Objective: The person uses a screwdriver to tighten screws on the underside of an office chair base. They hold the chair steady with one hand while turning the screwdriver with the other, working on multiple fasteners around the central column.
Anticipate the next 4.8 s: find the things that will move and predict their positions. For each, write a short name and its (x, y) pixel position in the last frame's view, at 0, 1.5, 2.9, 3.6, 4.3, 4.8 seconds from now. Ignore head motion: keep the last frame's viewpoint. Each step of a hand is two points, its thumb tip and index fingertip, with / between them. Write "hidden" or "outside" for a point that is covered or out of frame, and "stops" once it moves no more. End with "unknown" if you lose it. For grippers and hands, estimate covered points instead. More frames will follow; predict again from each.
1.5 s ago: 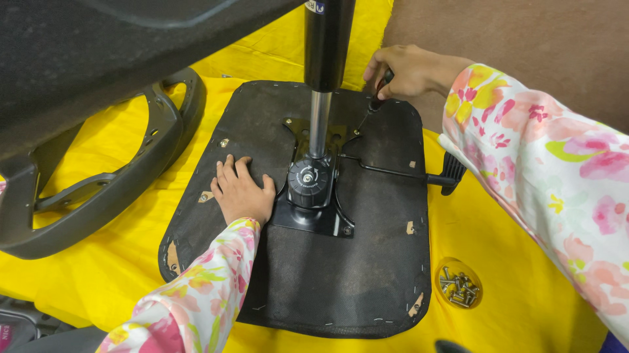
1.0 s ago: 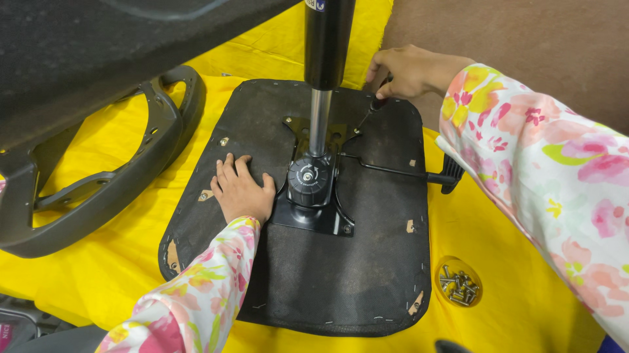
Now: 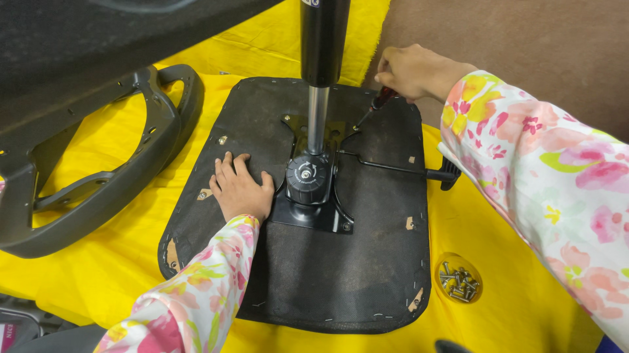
right hand: (379, 82)/(386, 72) (370, 90)/(372, 68) (378, 80)/(388, 72) (378, 84)/(378, 75) (378, 88)/(373, 72) (374, 79)/(383, 72)

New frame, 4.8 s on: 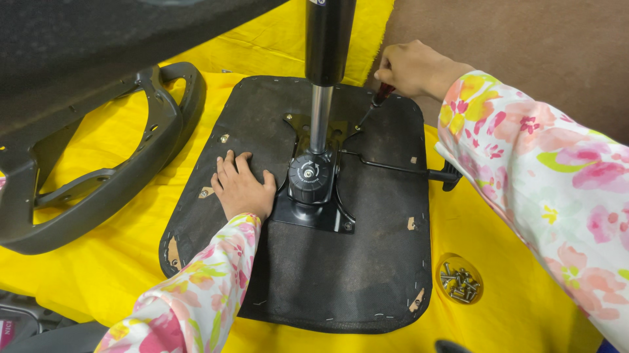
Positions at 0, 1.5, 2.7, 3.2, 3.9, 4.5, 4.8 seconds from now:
right hand: (376, 78)/(385, 72) (381, 89)/(377, 77) (375, 88)/(378, 68) (382, 90)/(380, 70) (373, 85)/(380, 66) (376, 90)/(378, 71) (375, 70)/(398, 73)

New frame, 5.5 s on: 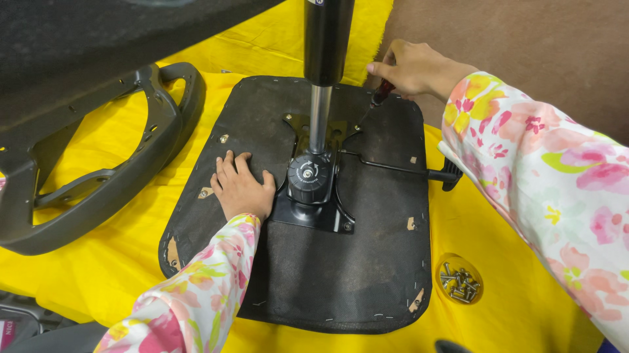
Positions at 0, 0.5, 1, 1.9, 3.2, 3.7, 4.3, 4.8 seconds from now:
right hand: (372, 72)/(392, 71) (378, 82)/(388, 75) (376, 86)/(381, 68) (379, 73)/(390, 71) (380, 74)/(387, 70) (368, 67)/(386, 61) (375, 81)/(379, 66) (380, 81)/(378, 67)

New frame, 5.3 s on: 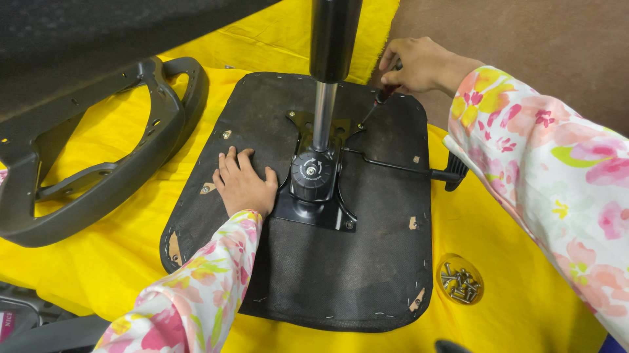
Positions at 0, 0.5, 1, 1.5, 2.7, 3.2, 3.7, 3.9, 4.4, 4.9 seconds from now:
right hand: (384, 80)/(388, 70) (383, 78)/(393, 77) (379, 75)/(393, 74) (375, 78)/(388, 67) (385, 91)/(383, 72) (387, 88)/(378, 72) (385, 80)/(388, 72) (383, 90)/(379, 72) stops

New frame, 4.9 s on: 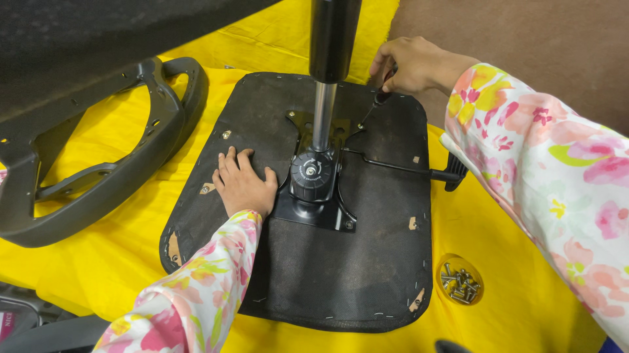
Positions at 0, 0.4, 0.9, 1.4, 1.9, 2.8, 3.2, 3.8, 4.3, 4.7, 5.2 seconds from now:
red and black screwdriver: (380, 97) (383, 99) (383, 99) (387, 99) (387, 101) (382, 100) (380, 100) (379, 97) (378, 97) (383, 103) (400, 116)
right hand: (386, 91)/(379, 73) (383, 81)/(383, 67) (383, 78)/(391, 60) (387, 81)/(395, 65) (388, 88)/(392, 67) (382, 92)/(381, 73) (379, 82)/(389, 74) (378, 73)/(389, 76) (371, 82)/(383, 74) (391, 99)/(388, 85) (420, 130)/(423, 132)

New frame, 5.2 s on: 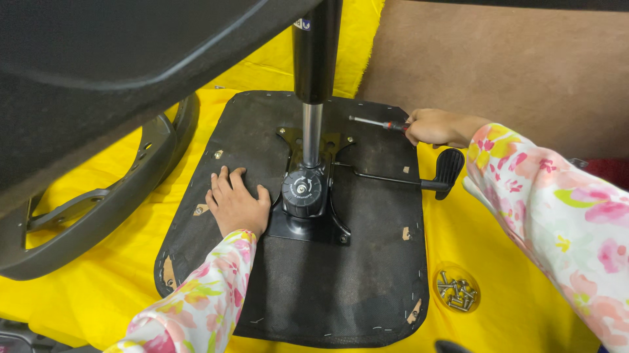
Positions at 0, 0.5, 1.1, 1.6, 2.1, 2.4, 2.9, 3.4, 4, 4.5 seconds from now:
red and black screwdriver: (389, 126) (369, 107) (345, 109) (335, 113) (335, 118) (336, 122) (335, 119) (353, 111) (357, 108) (351, 110)
right hand: (411, 139)/(413, 141) (360, 138)/(375, 135) (351, 133)/(357, 128) (350, 134)/(353, 127) (350, 133)/(349, 127) (349, 135)/(351, 127) (348, 138)/(354, 128) (354, 136)/(363, 127) stops

